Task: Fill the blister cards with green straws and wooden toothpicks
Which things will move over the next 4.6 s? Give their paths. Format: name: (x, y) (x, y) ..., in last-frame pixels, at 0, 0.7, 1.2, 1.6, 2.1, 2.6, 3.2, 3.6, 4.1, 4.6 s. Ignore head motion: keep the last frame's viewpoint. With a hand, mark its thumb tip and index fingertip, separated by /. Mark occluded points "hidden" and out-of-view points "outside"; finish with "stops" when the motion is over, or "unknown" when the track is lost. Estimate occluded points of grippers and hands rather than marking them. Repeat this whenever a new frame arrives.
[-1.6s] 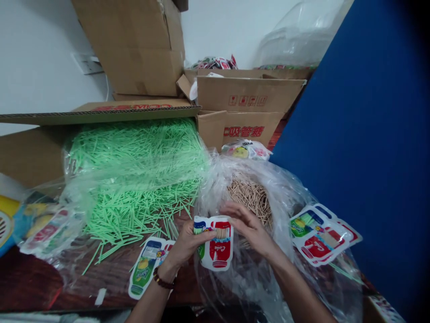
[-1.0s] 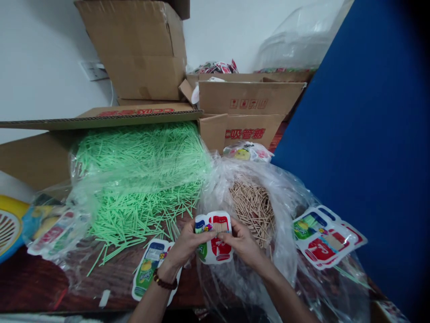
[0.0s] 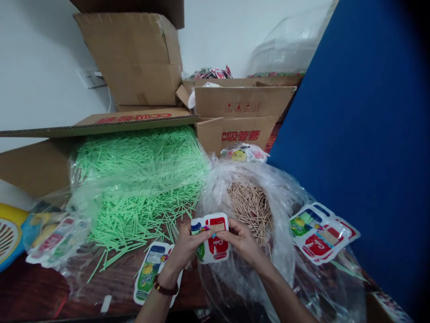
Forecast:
green and red printed candy pouch: (211, 238) (341, 230) (329, 228) (307, 234) (271, 244) stops
green and red printed candy pouch: (156, 271) (156, 271) (156, 271) (156, 271) (156, 271) (156, 271) (156, 271) (156, 271) (156, 274) (147, 270)
small bunch of green straws: hidden hidden hidden hidden hidden hidden hidden (167, 227) (180, 216) (181, 218)
left hand: (215, 231)/(213, 231) (228, 244)/(228, 237) (212, 255)/(211, 247) unknown
right hand: (219, 233)/(216, 226) (347, 232)/(350, 231) (339, 232)/(341, 227) unknown

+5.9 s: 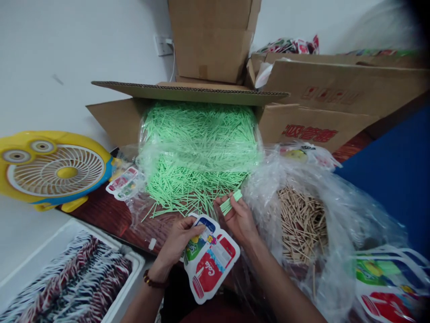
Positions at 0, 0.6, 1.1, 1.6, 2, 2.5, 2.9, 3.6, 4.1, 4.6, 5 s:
green and red printed candy pouch: (209, 257) (219, 263) (228, 261) (229, 254) (229, 245) (236, 233) (239, 233) (247, 238) (252, 235) (259, 236) (261, 240)
small bunch of green straws: (231, 202) (239, 207) (238, 214) (231, 213) (223, 221) (225, 221) (228, 224) (236, 226) (241, 226) (248, 226) hidden
left hand: (205, 227)/(202, 231) (211, 229)/(207, 239) (217, 230)/(214, 241) (219, 226)/(220, 228) (221, 216)/(221, 220) (229, 225)/(231, 218) (234, 226)/(234, 223) (247, 234)/(245, 229) (249, 232)/(248, 230) (255, 232)/(254, 230) (263, 234)/(256, 226)
right hand: (231, 197)/(232, 196) (238, 203)/(238, 200) (240, 210)/(238, 208) (241, 205)/(235, 199) (236, 216)/(225, 201) (244, 215)/(235, 209) (245, 220)/(242, 223) (255, 222)/(254, 227) (260, 222)/(259, 226) (268, 220)/(268, 226) (267, 226)/(266, 232)

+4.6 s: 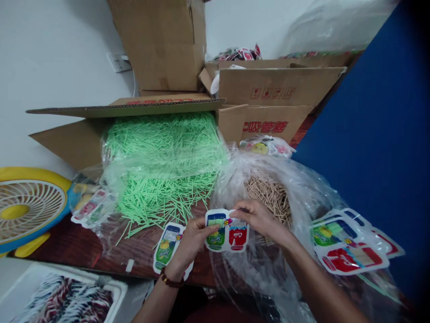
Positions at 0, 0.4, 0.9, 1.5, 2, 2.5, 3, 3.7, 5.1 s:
green and red printed candy pouch: (226, 230) (228, 233) (233, 254) (234, 252) (229, 250) (228, 251) stops
left hand: (221, 227)/(222, 225) (228, 227)/(223, 222) (237, 243)/(235, 246) (237, 244)/(232, 250) (233, 241)/(229, 246) (231, 241)/(228, 246) (231, 241)/(230, 244) (231, 242)/(230, 246) (230, 244)/(228, 247)
right hand: (232, 214)/(234, 219) (231, 219)/(232, 225) (238, 236)/(242, 243) (262, 218)/(264, 212) (257, 216)/(255, 214) (267, 216)/(264, 219) (268, 208)/(263, 207) (265, 212)/(261, 217) (262, 207)/(261, 207)

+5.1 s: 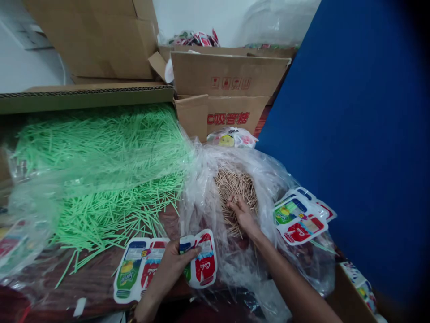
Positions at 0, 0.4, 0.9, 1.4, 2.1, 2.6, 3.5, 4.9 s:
green and red printed candy pouch: (198, 259) (206, 259) (210, 263) (210, 262) (203, 243) (205, 229) (200, 232) (295, 217)
small bunch of wooden toothpicks: (232, 202) (241, 198) (223, 216) (219, 218) (210, 233) (212, 223) (206, 223) (308, 220)
left hand: (200, 249)/(198, 252) (209, 247)/(207, 248) (213, 248)/(212, 244) (212, 247)/(213, 240) (207, 228)/(206, 228) (202, 224)/(197, 214) (207, 224)/(205, 222) (233, 232)/(231, 227)
right hand: (231, 201)/(230, 201) (244, 192)/(246, 188) (226, 206)/(226, 205) (222, 210)/(221, 209) (211, 222)/(200, 212) (210, 233)/(207, 220) (207, 231)/(208, 227) (316, 224)/(330, 223)

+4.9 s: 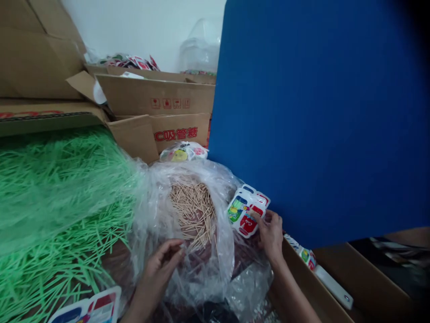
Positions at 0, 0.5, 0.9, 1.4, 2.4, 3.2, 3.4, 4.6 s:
stack of filled candy pouches: (249, 211) (253, 209) (251, 210) (256, 216) (260, 221) (261, 221) (262, 222) outside
left hand: (186, 250)/(186, 244) (243, 216)/(242, 194) (243, 212)/(234, 188) (254, 216)/(247, 199) (258, 237)/(241, 200) (258, 225)/(250, 207) (258, 232)/(248, 208) unknown
right hand: (258, 215)/(269, 210) (266, 206)/(269, 202) (256, 217)/(260, 206) (257, 231)/(256, 218) (261, 241)/(265, 216) (261, 232)/(259, 222) unknown

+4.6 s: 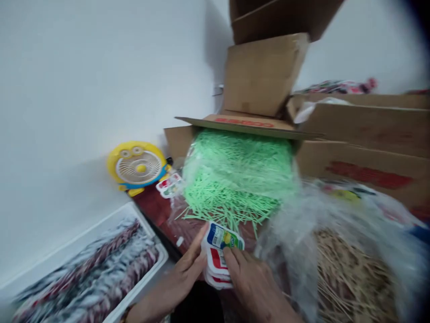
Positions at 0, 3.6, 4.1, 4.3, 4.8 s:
stack of filled candy pouches: (222, 256) hidden (134, 227) stops

